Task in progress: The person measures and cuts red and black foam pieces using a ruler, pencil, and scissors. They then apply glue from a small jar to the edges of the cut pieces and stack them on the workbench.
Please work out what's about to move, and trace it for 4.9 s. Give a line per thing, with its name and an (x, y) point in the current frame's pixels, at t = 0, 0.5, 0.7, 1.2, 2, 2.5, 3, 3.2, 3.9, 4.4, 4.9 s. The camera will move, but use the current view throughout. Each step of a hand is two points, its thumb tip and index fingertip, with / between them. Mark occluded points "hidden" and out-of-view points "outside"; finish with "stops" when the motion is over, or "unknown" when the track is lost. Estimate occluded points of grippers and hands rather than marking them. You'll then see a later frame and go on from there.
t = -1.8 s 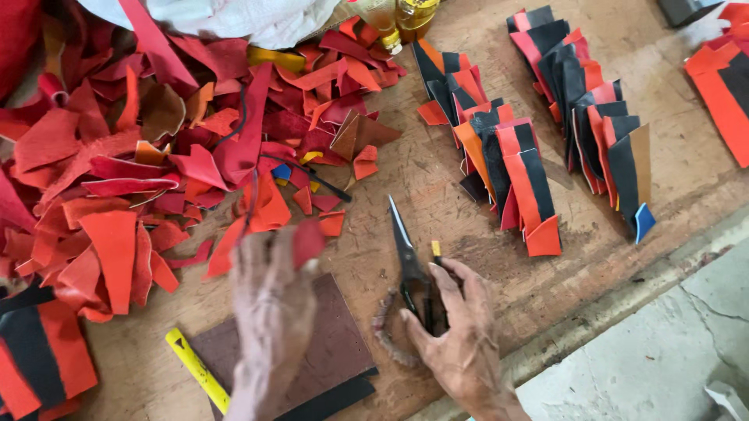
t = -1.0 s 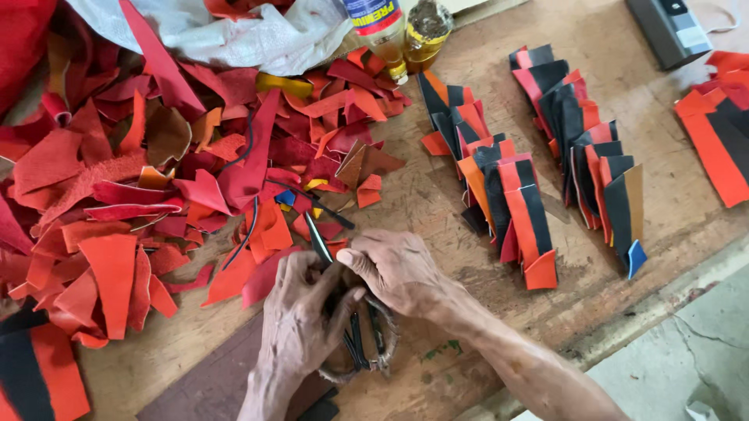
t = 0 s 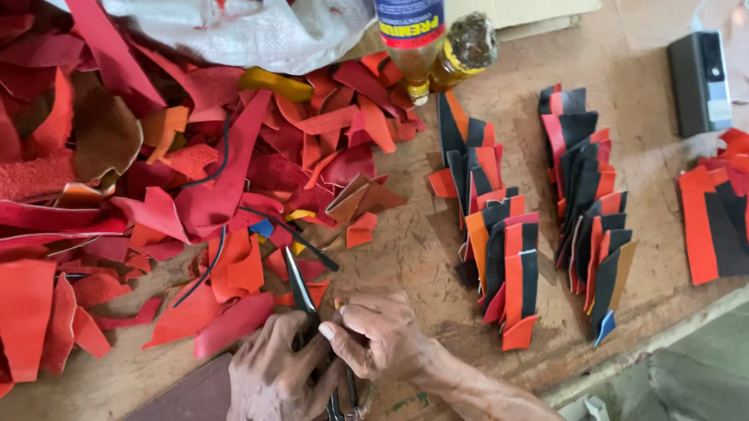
scissors with wrapped handles: (312, 327) (313, 323) (307, 314) (322, 354) stops
black pencil with yellow end: (351, 380) (351, 382) (345, 380) (331, 375) (306, 366) stops
small glass glue jar: (455, 63) (455, 63) (455, 63) (455, 63) (455, 63) (483, 29) (513, 105) (473, 55) (482, 59) stops
glue-crusted yellow jar lid: (470, 42) (470, 42) (470, 42) (470, 42) (470, 42) (531, 10) (565, 98) (503, 41) stops
row of red, black and orange foam pieces: (486, 216) (486, 216) (486, 216) (486, 216) (486, 216) (486, 216) (486, 216) (486, 216) (460, 211) (419, 263) (371, 322)
left hand: (337, 361)/(326, 339) (331, 356)/(316, 314) (349, 351)/(345, 310) (385, 335)/(381, 303) (390, 296)/(379, 265) (446, 255)/(436, 210) (444, 256)/(428, 200) (392, 258)/(382, 209) (504, 281)/(494, 232) (468, 323)/(461, 281) (429, 375)/(420, 326)
right hand: (324, 329)/(354, 335) (325, 315)/(340, 313) (356, 342)/(354, 329) (398, 325)/(393, 313) (471, 228)/(493, 177) (456, 47)/outside (493, 134)/(526, 61) (464, 71)/(488, 3) (402, 147)/(389, 99) (379, 185)/(377, 139) (313, 248)/(315, 182)

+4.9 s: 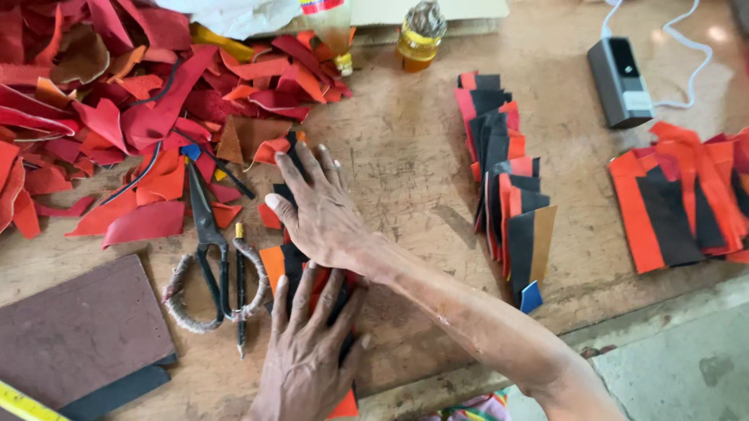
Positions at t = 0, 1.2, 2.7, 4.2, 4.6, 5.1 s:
small glass glue jar: (418, 48) (418, 48) (418, 48) (514, 334) (539, 302) (520, 267)
glue-crusted yellow jar lid: (425, 22) (425, 22) (425, 22) (540, 331) (656, 218) (625, 248)
row of red, black and orange foam pieces: (307, 267) (310, 250) stops
row of mostly black and red foam pieces: (503, 181) (459, 201) (391, 236) (409, 228) stops
small blue foam piece: (530, 297) (489, 330) (428, 388) hidden (448, 391) (448, 391)
black and tan foam piece: (531, 246) (492, 298) (424, 359) (463, 317) stops
small yellow foam piece: hidden (503, 304) (444, 353) hidden hidden hidden
left hand: (367, 339)/(360, 284) (507, 293)/(507, 247) (450, 338)/(455, 284) (534, 354)/(522, 310) (536, 337)/(540, 273) (524, 295)/(509, 221)
right hand: (271, 201)/(282, 151) (419, 139)/(424, 98) (344, 167)/(345, 128) (511, 347)/(526, 309) (625, 232)/(662, 201) (577, 265)/(636, 213)

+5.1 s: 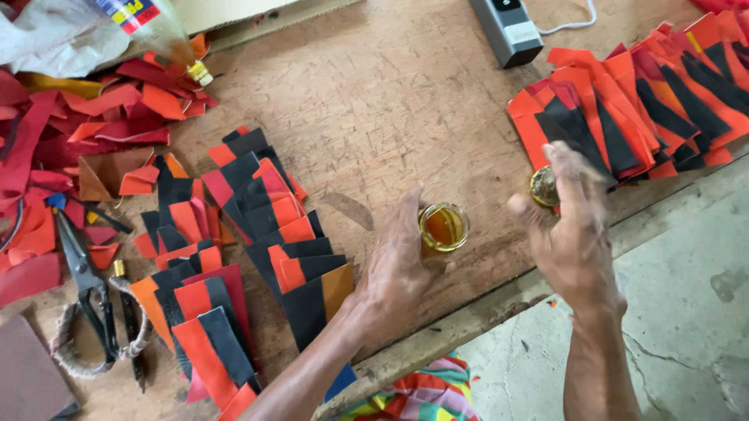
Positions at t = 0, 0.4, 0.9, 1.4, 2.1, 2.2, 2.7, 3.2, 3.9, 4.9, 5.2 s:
small glass glue jar: (441, 229) (475, 216) (467, 215) (457, 224) stops
small blue foam piece: (341, 381) (341, 381) (347, 358) (348, 356) (331, 355) (335, 354) (386, 274) (400, 225) (397, 217) (415, 219) (410, 208)
black and tan foam piece: (320, 304) (320, 304) (329, 297) (331, 300) (337, 332) (337, 340) (366, 229) (381, 189) (365, 183) (364, 169) (364, 169)
left hand: (446, 258)/(416, 186) (359, 296)/(360, 254) (350, 373)/(344, 339) (356, 372)/(335, 313) (353, 363)/(305, 302) (351, 370)/(307, 299) (392, 279)/(351, 211) (382, 226)/(360, 156) (396, 234)/(389, 213) (404, 225)/(409, 207) (400, 213)/(406, 194)
right hand: (497, 215)/(543, 148) (442, 233)/(491, 170) (442, 241)/(485, 171) (431, 272)/(477, 204) (366, 330)/(371, 273) (357, 337)/(361, 279) (437, 239)/(489, 161) (445, 260)/(474, 170) (474, 265)/(476, 230) (427, 284)/(437, 216) (416, 299)/(420, 237)

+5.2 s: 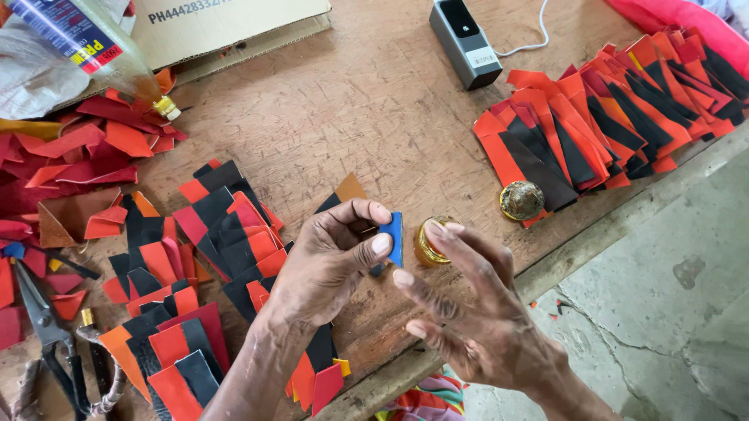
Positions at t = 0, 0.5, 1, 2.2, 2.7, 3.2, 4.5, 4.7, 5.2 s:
small glass glue jar: (435, 242) (435, 242) (435, 242) (435, 242) (435, 242) (435, 242) (435, 242) (440, 235) (438, 223)
small blue foam piece: (392, 239) (395, 171) (416, 100) (419, 107) stops
black and tan foam piece: (343, 195) (343, 195) (343, 195) (365, 212) (396, 241) (390, 232) (370, 134) (393, 125) (383, 137)
left hand: (383, 239)/(388, 218) (386, 185)/(382, 170) (404, 119)/(413, 114) (369, 218)/(377, 198) (410, 239)/(418, 236) (406, 231)/(413, 227) (402, 154)/(397, 141) (411, 133)/(404, 133) (335, 318)/(350, 301)
right hand: (406, 323)/(405, 263) (426, 323)/(420, 279) (454, 289)/(453, 242) (477, 294)/(483, 253) (426, 320)/(432, 230) (423, 323)/(429, 244) (433, 317)/(452, 224) (421, 280)/(452, 200) (389, 379)/(402, 302)

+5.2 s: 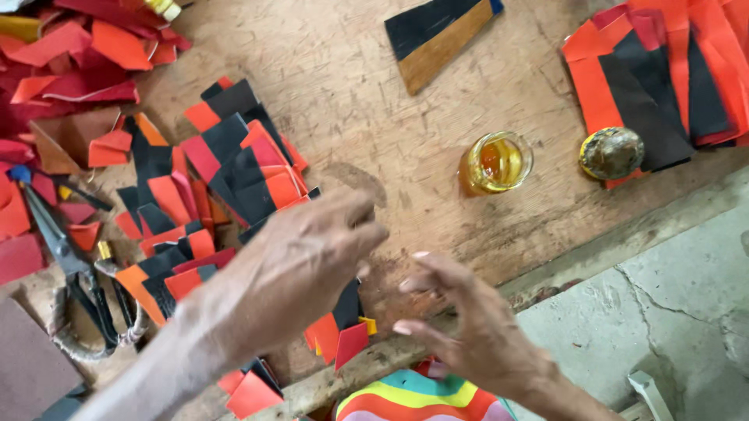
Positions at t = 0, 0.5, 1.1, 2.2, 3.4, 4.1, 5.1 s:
small crimson foam piece: (351, 345) (340, 355) (346, 347) (421, 202) (450, 218) (452, 91) outside
black and red foam piece: (334, 310) (312, 268) (322, 285) (334, 166) (378, 199) stops
left hand: (347, 262)/(365, 244) (331, 307)/(355, 291) (347, 314)/(349, 280) (405, 202)/(409, 186) (426, 198)/(435, 172) (423, 105)/(424, 90) (452, 49)/(451, 31)
right hand: (401, 326)/(425, 252) (359, 324)/(381, 259) (377, 306)/(404, 228) (481, 210)/(481, 159) (438, 289)/(457, 223) (456, 319)/(461, 270) (490, 249)/(503, 179)

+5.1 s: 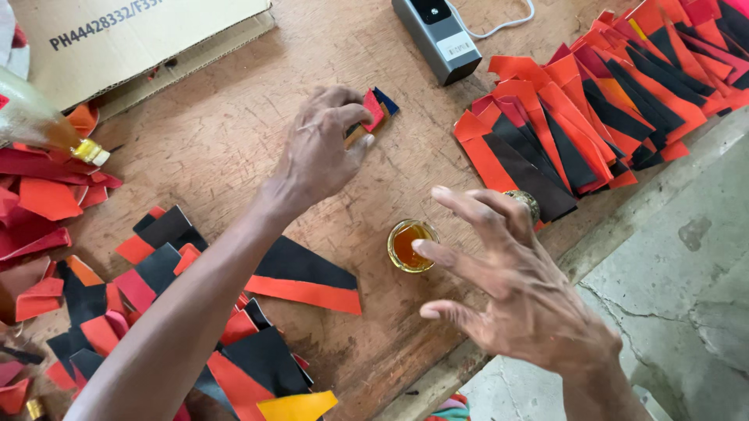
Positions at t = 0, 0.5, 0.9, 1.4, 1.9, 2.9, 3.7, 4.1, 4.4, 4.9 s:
black and red foam piece: (304, 277) (327, 291) (311, 281) (327, 361) (313, 336) (329, 123) (325, 144) (339, 144) stops
wide black and red foam piece: (254, 372) (254, 372) (254, 372) (254, 372) (254, 372) (254, 372) (254, 372) (254, 372) outside (254, 354)
left hand: (369, 142)/(365, 129) (329, 291)/(338, 258) (336, 269)/(346, 248) (360, 326)/(368, 299) (353, 313)/(363, 287) (326, 134)/(328, 123) (354, 159)/(349, 157) (325, 221)/(323, 196) (289, 382)/(306, 333) (285, 386)/(300, 367)
right hand: (425, 319)/(424, 253) (427, 300)/(427, 255) (447, 376)/(461, 277) (381, 397)/(377, 300) (381, 404)/(374, 329) (425, 363)/(419, 317) (439, 337)/(431, 299) (376, 377)/(382, 301) (328, 400)/(332, 314) (326, 396)/(322, 321)

